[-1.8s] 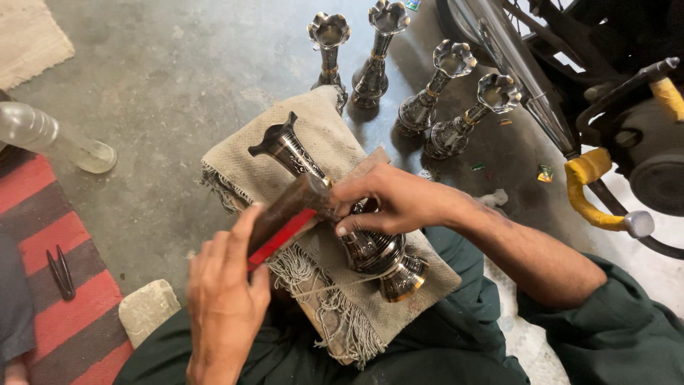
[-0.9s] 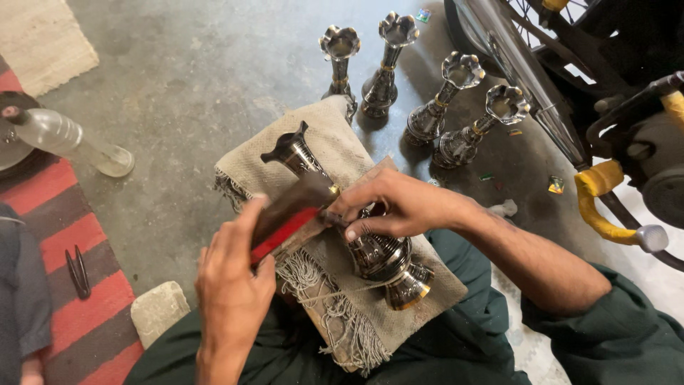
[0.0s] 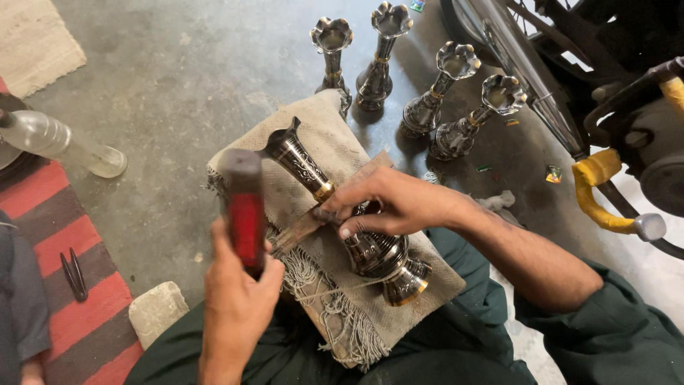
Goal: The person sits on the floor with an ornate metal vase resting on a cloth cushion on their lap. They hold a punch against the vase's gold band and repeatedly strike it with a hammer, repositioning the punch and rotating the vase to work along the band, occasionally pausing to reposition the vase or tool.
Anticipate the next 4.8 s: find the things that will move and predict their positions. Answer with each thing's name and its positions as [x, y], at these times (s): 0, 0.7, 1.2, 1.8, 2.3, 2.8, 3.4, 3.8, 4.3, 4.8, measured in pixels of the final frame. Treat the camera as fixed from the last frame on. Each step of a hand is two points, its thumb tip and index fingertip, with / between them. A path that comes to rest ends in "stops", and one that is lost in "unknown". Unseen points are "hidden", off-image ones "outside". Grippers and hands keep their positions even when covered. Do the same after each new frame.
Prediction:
red and dark bar hammer: [246, 214] [231, 253] [249, 236] [280, 182] [273, 198] [274, 188] [258, 185] [254, 185] [232, 163] [273, 197]
small metal punch: [326, 215] [353, 181] [352, 194] [350, 190] [346, 192] [344, 192] [340, 195] stops
left hand: [269, 259]/[237, 214] [264, 273]/[237, 246] [272, 270]/[247, 231] [267, 216]/[270, 153] [248, 199]/[271, 149] [262, 213]/[269, 148] [259, 214]/[259, 149] [257, 211]/[252, 150] [251, 203]/[230, 148] [258, 224]/[260, 169]
right hand: [343, 238]/[325, 214] [356, 205]/[347, 191] [356, 213]/[350, 188] [352, 210]/[346, 180] [347, 210]/[343, 180] [346, 212]/[341, 185] [346, 214]/[337, 190] stops

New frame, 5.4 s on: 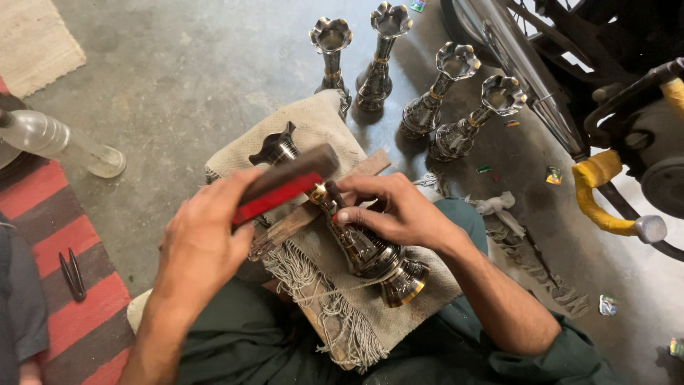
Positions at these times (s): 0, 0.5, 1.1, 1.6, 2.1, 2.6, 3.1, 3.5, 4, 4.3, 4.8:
red and dark bar hammer: [280, 188] [272, 181] [261, 275] [341, 358] [341, 358] [341, 358] [341, 358] [341, 358] [341, 358] [341, 358] [242, 289]
small metal punch: [335, 197] [338, 191] [414, 166] [411, 254] [406, 256] [407, 257] [444, 264] [499, 258] [406, 212] [361, 211] [342, 226]
ornate metal vase with gold band: [342, 219] [342, 219] [342, 219] [341, 218] [356, 218] [367, 218] [371, 222] [368, 222] [362, 222] stops
flat wooden stick: [314, 209] [314, 209] [314, 209] [314, 209] [354, 194] [378, 209] [343, 245] stops
left hand: [254, 223]/[259, 165] [247, 217]/[246, 162] [265, 308]/[251, 269] [271, 310]/[263, 289] [314, 216]/[307, 188] [314, 217]/[312, 183] [311, 114]/[307, 117] [328, 133]/[318, 131] [281, 274]/[271, 249] [314, 318]/[310, 283] [279, 312]/[247, 257]
right hand: [342, 218]/[333, 188] [343, 212]/[334, 185] [411, 176]/[404, 163] [399, 269]/[403, 243] [387, 266]/[395, 233] [392, 263]/[400, 229] [425, 264]/[432, 246] [487, 264]/[482, 246] [405, 233]/[390, 199] [371, 237]/[366, 216] [356, 245]/[333, 215]

